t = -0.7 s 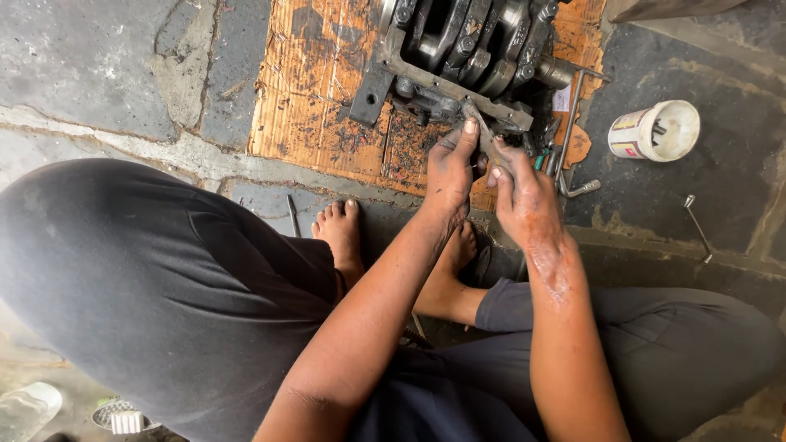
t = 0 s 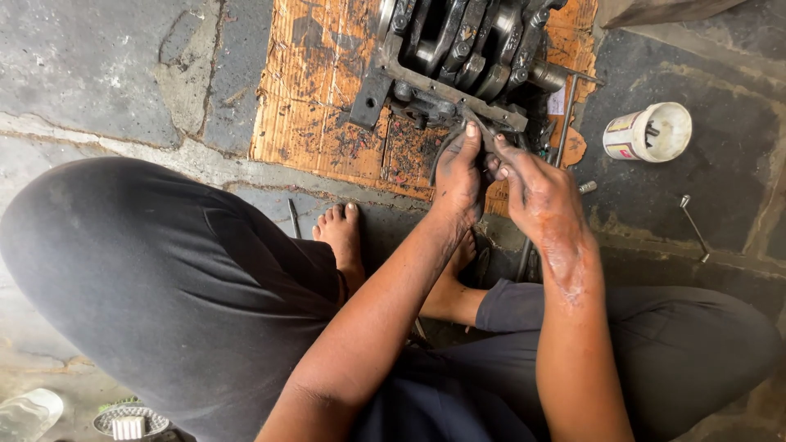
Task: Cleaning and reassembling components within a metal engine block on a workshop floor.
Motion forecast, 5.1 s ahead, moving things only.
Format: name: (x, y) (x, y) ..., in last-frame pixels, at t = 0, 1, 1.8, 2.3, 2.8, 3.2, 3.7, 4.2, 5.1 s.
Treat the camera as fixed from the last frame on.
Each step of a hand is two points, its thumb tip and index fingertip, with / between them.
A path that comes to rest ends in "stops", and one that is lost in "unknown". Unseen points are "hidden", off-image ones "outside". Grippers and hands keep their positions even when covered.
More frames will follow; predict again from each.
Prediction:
flat metal scraper blade: (491, 142) (481, 138) (484, 151) (468, 145) (475, 145) (470, 141) (463, 138) (455, 134) (433, 134)
left hand: (472, 124)/(494, 137) (467, 130)/(481, 144) (475, 135)/(484, 160) (456, 129)/(460, 159) (463, 130)/(467, 159) (459, 128)/(463, 157) (449, 125)/(456, 151) (441, 122)/(452, 142) (422, 122)/(442, 127)
right hand: (508, 168)/(498, 143) (494, 163)/(487, 133) (496, 173)/(495, 144) (476, 171)/(474, 139) (485, 170)/(480, 139) (478, 167)/(473, 134) (472, 165)/(464, 128) (464, 161)/(456, 127) (444, 169)/(436, 138)

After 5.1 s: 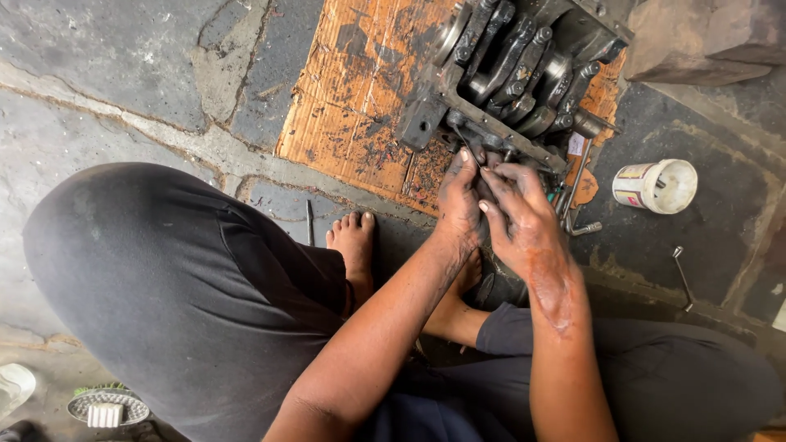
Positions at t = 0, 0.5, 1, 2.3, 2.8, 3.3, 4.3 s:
flat metal scraper blade: (476, 163) (470, 173) (476, 169) (479, 163) (477, 164) (470, 170) (480, 186)
left hand: (463, 148)/(482, 156) (457, 148)/(478, 156) (458, 147)/(479, 159) (460, 146)/(475, 156) (463, 147)/(480, 157) (452, 151)/(468, 160) (468, 166)/(476, 178)

